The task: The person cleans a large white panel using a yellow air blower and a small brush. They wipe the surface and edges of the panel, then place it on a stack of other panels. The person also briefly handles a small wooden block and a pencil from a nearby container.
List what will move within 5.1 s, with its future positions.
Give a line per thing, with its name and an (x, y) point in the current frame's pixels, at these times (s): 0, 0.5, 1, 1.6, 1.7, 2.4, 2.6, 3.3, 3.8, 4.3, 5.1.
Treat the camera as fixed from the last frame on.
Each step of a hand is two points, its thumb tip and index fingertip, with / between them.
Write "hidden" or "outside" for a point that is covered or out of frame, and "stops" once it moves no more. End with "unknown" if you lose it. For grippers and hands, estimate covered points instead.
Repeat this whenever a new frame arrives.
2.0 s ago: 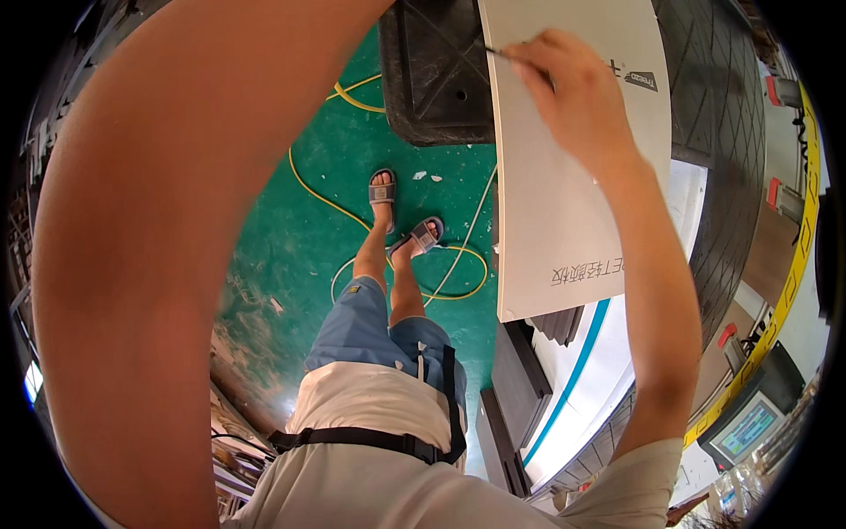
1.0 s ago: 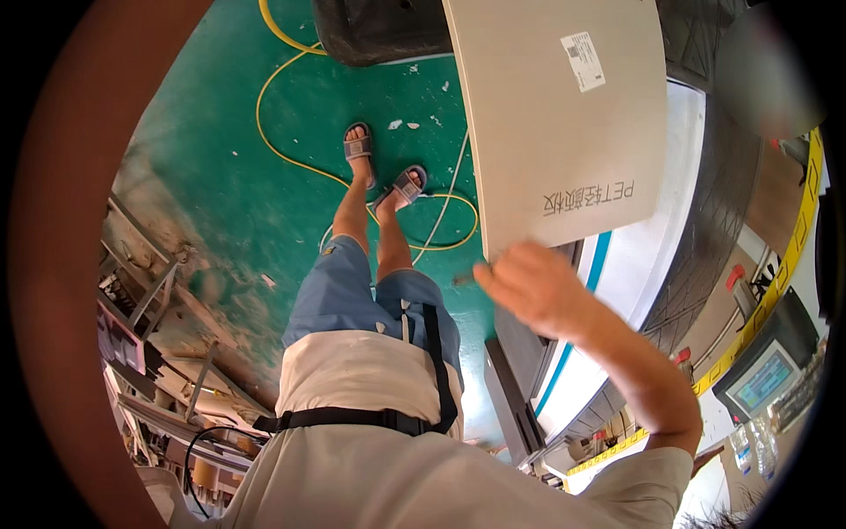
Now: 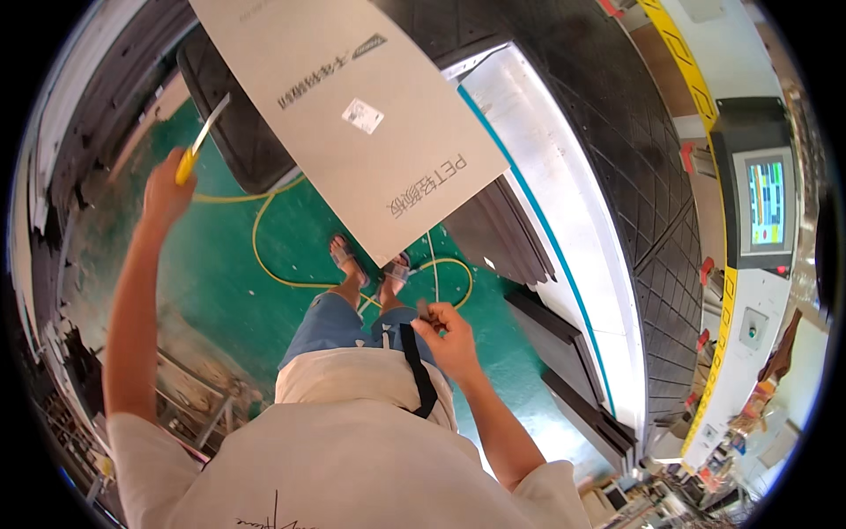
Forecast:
large white panel: (346, 93) (313, 61) (324, 53) (328, 68) (329, 72) (353, 28) (363, 57) (336, 101) (345, 87) (357, 89) (359, 92)
yellow air blower gun: (186, 164) (223, 302) (130, 39) outside outside outside outside outside outside (212, 3) (200, 10)
flat metal scraper blade: (426, 312) (409, 225) (420, 245) (426, 277) (427, 282) (523, 209) (556, 183) (544, 189) (507, 124) (403, 26) outside
left hand: (185, 175)/(185, 152) (218, 310)/(192, 298) (132, 48)/(118, 63) outside/(191, 4) outside/(206, 3) outside outside outside (209, 7)/(207, 16) stops
right hand: (418, 321)/(424, 316) (399, 231)/(400, 228) (409, 244)/(413, 242) (419, 273)/(423, 273) (421, 278)/(424, 278) (583, 262)/(580, 242) (568, 183)/(564, 178) (538, 189)/(544, 196) (501, 123)/(506, 130) outside outside

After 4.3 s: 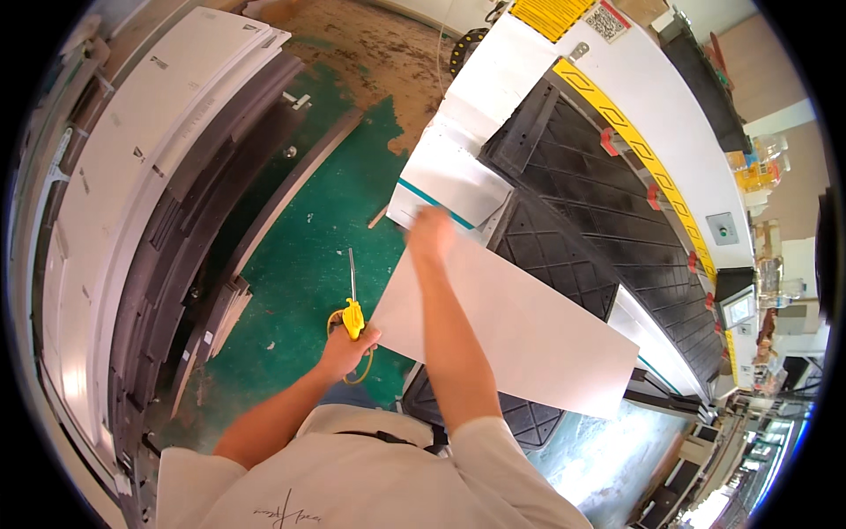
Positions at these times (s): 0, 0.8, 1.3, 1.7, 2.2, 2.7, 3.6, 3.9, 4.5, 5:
large white panel: (509, 331) (485, 321) (508, 318) stops
yellow air blower gun: (353, 317) (336, 326) (297, 464) (350, 477) (369, 484) (418, 492) (498, 485) (512, 486) (547, 450) (575, 462)
flat metal scraper blade: (563, 302) (405, 237) (386, 279) (361, 332) (421, 367) (563, 411) (635, 328) (629, 336) (590, 432) (627, 338)
left hand: (378, 334)/(373, 338) (361, 332)/(362, 334) (314, 455)/(315, 455) (365, 473)/(364, 472) (386, 478)/(384, 476) (436, 486)/(434, 484) (505, 481)/(497, 477) (516, 483)/(505, 480) (555, 453)/(541, 455) (581, 464)/(570, 474)
right hand: (420, 222)/(420, 219) (407, 246)/(406, 244) (384, 298)/(383, 299) (366, 337)/(362, 336) (434, 356)/(426, 362) (577, 400)/(569, 407) (635, 336)/(635, 337) (635, 337)/(634, 336) (595, 432)/(593, 431) (628, 342)/(628, 343)

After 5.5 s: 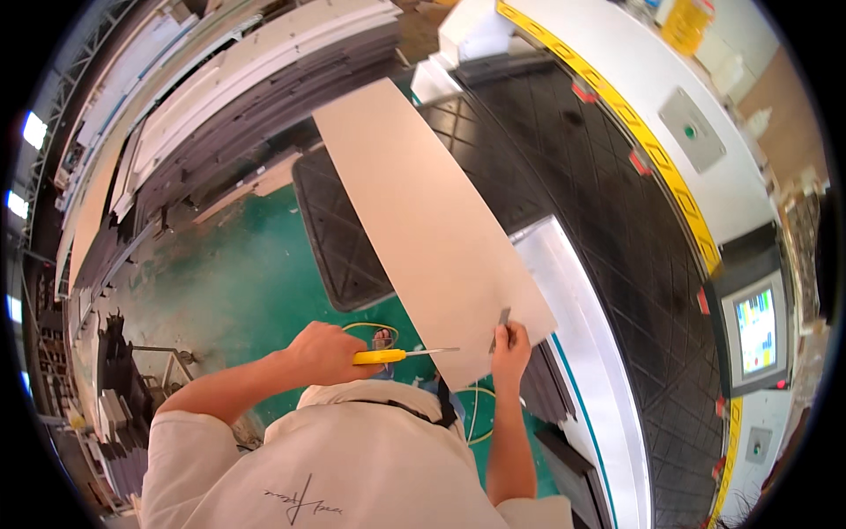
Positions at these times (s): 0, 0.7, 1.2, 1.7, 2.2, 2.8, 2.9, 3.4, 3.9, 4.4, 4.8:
yellow air blower gun: (379, 357) (297, 188) (330, 198) (366, 172) (332, 136) (323, 210) (321, 207) (361, 209) (431, 219) (471, 201) (471, 200)
flat metal scraper blade: (502, 321) (462, 275) (479, 239) (473, 224) (423, 217) (359, 250) (364, 254) (388, 271) (545, 321) (754, 156) (745, 145)
left hand: (375, 373)/(346, 366) (305, 214)/(288, 219) (336, 226)/(321, 221) (395, 223)/(401, 231) (382, 197)/(403, 193) (352, 251)/(355, 254) (351, 247)/(353, 251) (377, 251)/(379, 252) (421, 246)/(410, 233) (451, 219)/(452, 207) (457, 224)/(455, 209)
right hand: (504, 328)/(505, 326) (459, 275)/(461, 276) (484, 242)/(483, 242) (510, 240)/(498, 240) (409, 242)/(424, 239) (346, 259)/(361, 244) (345, 258)/(360, 242) (393, 288)/(399, 290) (548, 340)/(553, 338) (752, 177)/(757, 169) (739, 159)/(742, 154)

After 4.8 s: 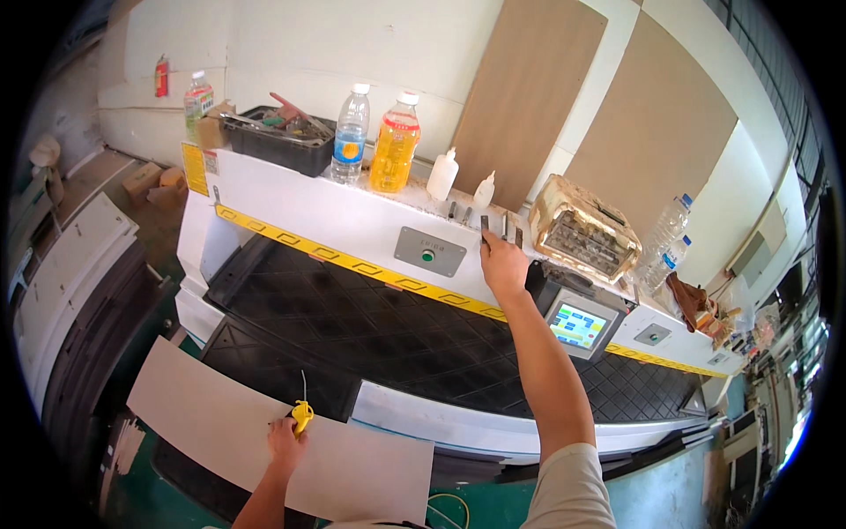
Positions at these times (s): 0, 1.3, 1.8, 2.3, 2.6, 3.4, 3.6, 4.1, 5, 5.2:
flat metal scraper blade: (485, 226) (515, 475) (537, 450) (527, 457) (528, 459) (518, 469) (503, 454) (490, 226) (483, 227) (483, 227)
left hand: (304, 434)/(293, 425) (504, 481)/(495, 477) (517, 456)/(512, 455) (521, 464)/(518, 455) (519, 459)/(516, 454) (501, 478)/(494, 477) (477, 467)/(475, 460) (382, 490)/(377, 486) (359, 471)/(360, 472) (357, 469)/(357, 469)
right hand: (485, 243)/(485, 234) (522, 468)/(516, 469) (552, 446)/(549, 444) (527, 463)/(521, 463) (528, 468)/(523, 469) (529, 469)/(526, 466) (525, 446)/(521, 443) (491, 238)/(491, 230) (470, 344)/(480, 344) (493, 361)/(495, 356)

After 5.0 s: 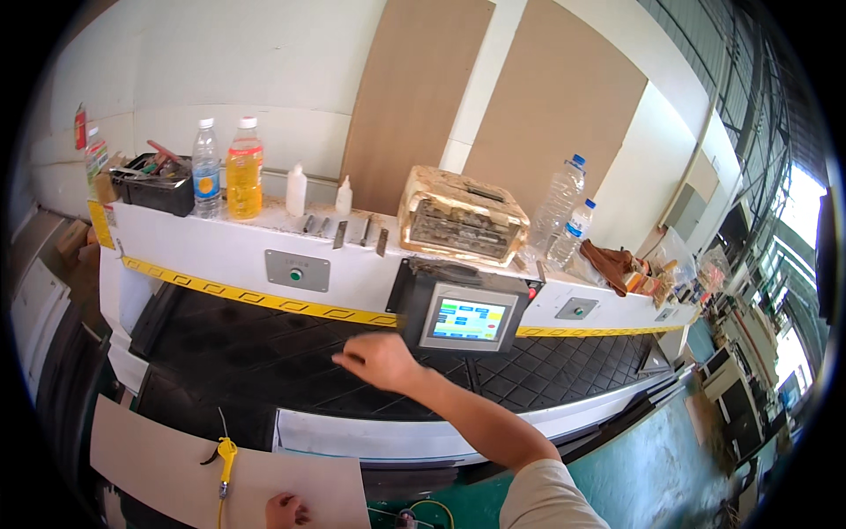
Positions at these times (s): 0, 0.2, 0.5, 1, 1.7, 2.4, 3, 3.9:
flat metal scraper blade: (541, 271) (541, 271) (541, 271) (541, 271) (564, 284) (453, 459) (366, 485) (259, 528)
left hand: (296, 499)/(300, 499) (294, 497)/(296, 497) (288, 494)/(290, 496) (281, 489)/(285, 493) (270, 490)/(273, 494) (448, 477)/(448, 475) (379, 483)/(373, 482) (269, 527)/(258, 521)
right hand: (341, 357)/(353, 354) (369, 370)/(372, 365) (420, 398)/(420, 393) (551, 296)/(554, 288) (570, 291)/(571, 286) (452, 450)/(440, 441) (376, 474)/(373, 469) (372, 228)/(376, 228)

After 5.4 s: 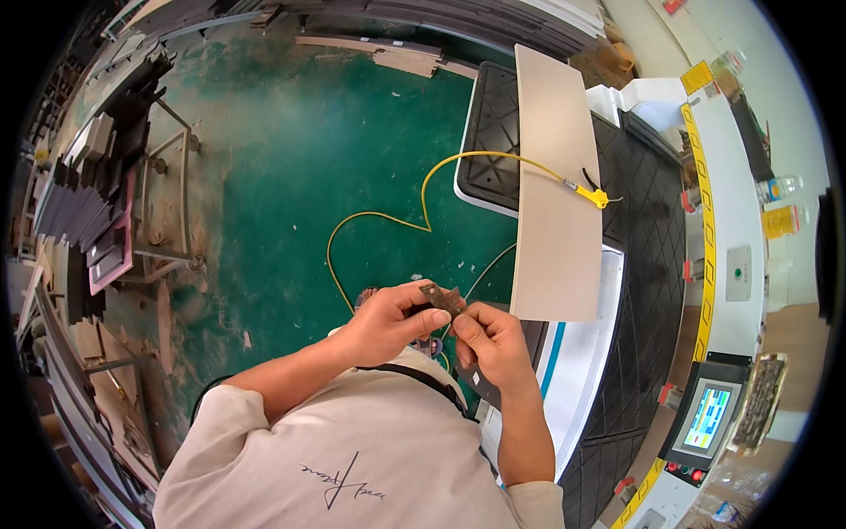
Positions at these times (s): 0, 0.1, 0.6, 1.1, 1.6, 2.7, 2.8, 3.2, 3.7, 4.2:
flat metal scraper blade: (443, 299) (431, 291) (395, 264) (396, 271) (400, 283) (430, 282) (425, 284) (416, 318) (430, 293) (419, 306)
flat metal scraper blade: (418, 309) (407, 301) (368, 276) (410, 270) hidden (366, 278) (369, 276) (405, 282) (401, 285) hidden
left hand: (446, 314)/(451, 313) (435, 305)/(438, 306) (397, 278)/(400, 277) (398, 285)/(407, 286) (408, 295)/(412, 299) (384, 284)/(383, 282) (390, 286)/(390, 273) (430, 298)/(435, 272) (419, 295)/(432, 291) (422, 320)/(423, 322)
right hand: (459, 316)/(454, 336) (448, 307)/(444, 327) (410, 282)/(407, 301) (413, 290)/(411, 311) (417, 304)/(414, 322) (431, 298)/(425, 312) (432, 303)/(425, 318) (425, 323)/(428, 332) (443, 315)/(432, 331) (435, 327)/(426, 349)

